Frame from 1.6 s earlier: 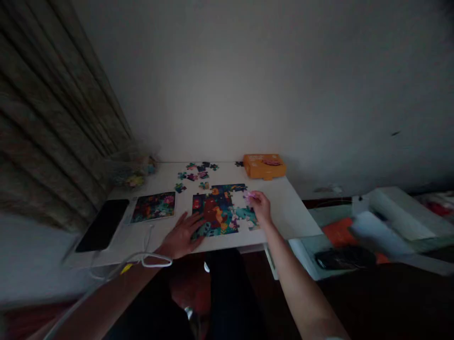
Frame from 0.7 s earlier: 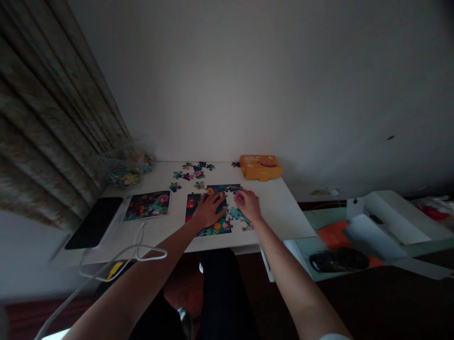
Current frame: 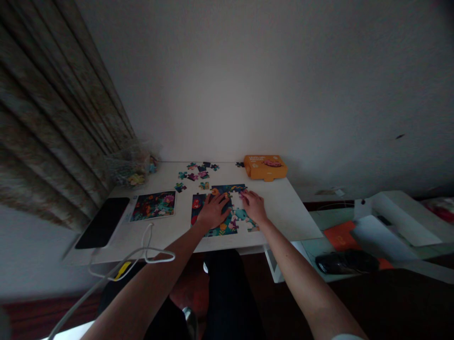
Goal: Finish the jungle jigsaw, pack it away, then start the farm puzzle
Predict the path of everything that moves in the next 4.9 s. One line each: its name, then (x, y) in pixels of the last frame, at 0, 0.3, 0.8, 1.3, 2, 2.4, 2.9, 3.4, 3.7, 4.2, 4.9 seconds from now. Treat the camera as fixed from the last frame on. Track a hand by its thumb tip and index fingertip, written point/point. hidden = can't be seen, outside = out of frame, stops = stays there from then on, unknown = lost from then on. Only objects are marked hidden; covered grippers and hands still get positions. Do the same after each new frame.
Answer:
dark blue jigsaw piece: (240, 164) (240, 164) (240, 164) (240, 164) (240, 164) (240, 164) (240, 164) (234, 166) (230, 174) (232, 175) (259, 200)
left hand: (229, 209)/(230, 199) (229, 209)/(230, 199) (232, 206)/(232, 197) (242, 198)/(245, 195) (234, 203)/(237, 195) (201, 221)/(205, 210) (199, 220)/(203, 209) stops
right hand: (243, 199)/(240, 193) (242, 198)/(239, 193) (249, 195)/(245, 190) (250, 195)/(245, 191) (245, 195)/(243, 192) (244, 197)/(242, 193) (238, 181)/(237, 176) (229, 172)/(232, 170) (230, 178)/(230, 178) (232, 176)/(232, 172) (262, 198)/(262, 197)

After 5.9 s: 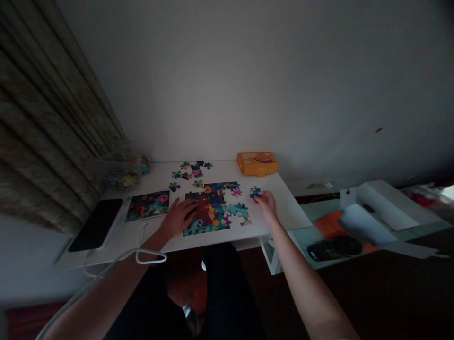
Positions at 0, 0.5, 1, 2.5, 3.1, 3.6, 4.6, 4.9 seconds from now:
dark blue jigsaw piece: (255, 193) (233, 204) (222, 209) (215, 201) (210, 198) (199, 185) stops
left hand: (195, 213)/(199, 206) (224, 208)/(222, 202) (218, 207)/(223, 208) (212, 204)/(214, 203) (207, 203)/(207, 196) (198, 187)/(199, 182) (207, 202)/(207, 191) (207, 201)/(208, 191)
right hand: (254, 195)/(260, 193) (229, 206)/(234, 204) (224, 213)/(227, 211) (217, 205)/(222, 202) (214, 205)/(216, 202) (216, 207)/(216, 199) stops

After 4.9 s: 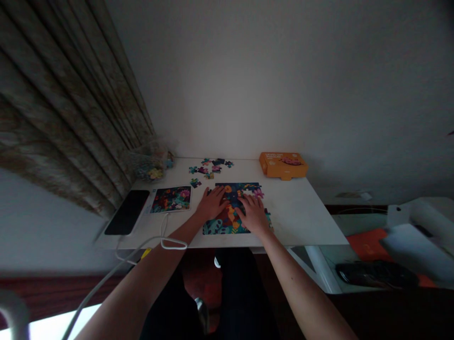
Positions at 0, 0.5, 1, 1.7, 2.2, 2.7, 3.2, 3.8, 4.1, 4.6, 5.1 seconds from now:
green and purple jigsaw piece: (195, 182) (195, 182) (198, 183) (263, 222) (284, 211) (275, 211) (276, 214) (275, 212) (275, 214) (274, 215) (274, 208)
left hand: (228, 201)/(228, 189) (212, 191)/(215, 184) (199, 187)/(197, 179) (260, 222)/(254, 222) (270, 234)/(269, 220) (271, 234)/(269, 222) (270, 234)/(268, 222) (269, 234)/(267, 220) (268, 234)/(267, 220) (247, 218)/(245, 208) (222, 203)/(222, 194)
right hand: (237, 207)/(237, 198) (237, 207)/(238, 199) (238, 206)/(238, 199) (261, 227)/(260, 223) (284, 209)/(285, 204) (279, 209)/(271, 204) (272, 211)/(270, 207) stops

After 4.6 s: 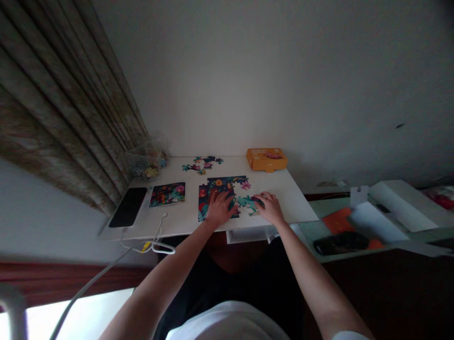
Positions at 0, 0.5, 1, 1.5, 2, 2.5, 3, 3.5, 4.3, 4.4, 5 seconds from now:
pink and purple jigsaw piece: (196, 167) (196, 167) (196, 167) (195, 166) (194, 164) (245, 189) (259, 186) (253, 185) stops
left hand: (235, 206)/(234, 198) (214, 195)/(213, 188) (211, 190)/(211, 185) (196, 169)/(199, 165) (196, 164)/(195, 165) (246, 192)/(246, 190) (257, 207)/(257, 198) (256, 207)/(256, 201) (256, 208)/(256, 201) (256, 207)/(256, 201) (248, 199)/(249, 201)
right hand: (256, 202)/(254, 197) (257, 200)/(253, 196) (251, 192)/(250, 190) (252, 191)/(251, 190) (255, 189)/(252, 188) (258, 189)/(257, 188) (258, 188)/(259, 184) (252, 188)/(252, 184) (255, 189)/(253, 186) (258, 190)/(253, 188) (253, 195)/(250, 192)

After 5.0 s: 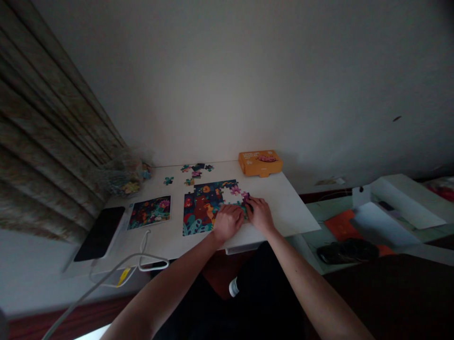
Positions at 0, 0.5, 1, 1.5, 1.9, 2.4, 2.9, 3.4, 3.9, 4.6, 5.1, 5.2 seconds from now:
pink and navy jigsaw piece: (196, 175) (196, 174) (197, 174) (246, 198) (249, 201) (256, 198) (245, 189) (240, 190) (241, 189) stops
left hand: (241, 212)/(243, 213) (196, 180)/(195, 172) (197, 176)/(196, 174) (243, 204)/(243, 199) (249, 206)/(248, 201) (247, 209)/(246, 197) (247, 208)/(245, 198) (247, 208)/(245, 198) (241, 206)/(242, 200) (240, 205)/(242, 197) (241, 200)/(246, 192) (242, 199)/(248, 192)
right hand: (247, 205)/(244, 202) (247, 205)/(245, 202) (247, 205)/(244, 202) (247, 202)/(248, 203) (250, 201)/(251, 205) (259, 196)/(259, 196) (244, 186)/(243, 184) (244, 188)/(241, 186) (243, 198)/(240, 193) (243, 200)/(241, 193) (245, 201)/(243, 196) (246, 201)/(244, 197)

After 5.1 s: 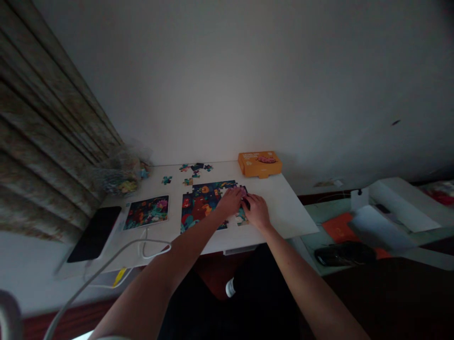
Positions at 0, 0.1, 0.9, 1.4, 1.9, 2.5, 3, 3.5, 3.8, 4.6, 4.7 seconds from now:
teal and pink jigsaw piece: (184, 168) (184, 168) (184, 168) (184, 168) (184, 166) (210, 196) (230, 213) (239, 212) (250, 201) (238, 208) (237, 209)
left hand: (240, 201)/(245, 193) (241, 201)/(247, 193) (237, 204)/(244, 194) (190, 178)/(189, 172) (188, 168)/(183, 166) (210, 197)/(207, 190) (224, 216)/(223, 208) (235, 220)/(233, 209) (237, 225)/(237, 215) (234, 217)/(237, 202) (234, 218)/(239, 203)
right hand: (244, 202)/(242, 198) (244, 202)/(242, 198) (242, 203)/(240, 195) (240, 203)/(240, 197) (240, 201)/(242, 196) (244, 198)/(244, 196) (237, 207)/(235, 208) (240, 208)/(243, 206) (251, 201)/(255, 200) (239, 210)/(241, 203) (238, 212)/(239, 205)

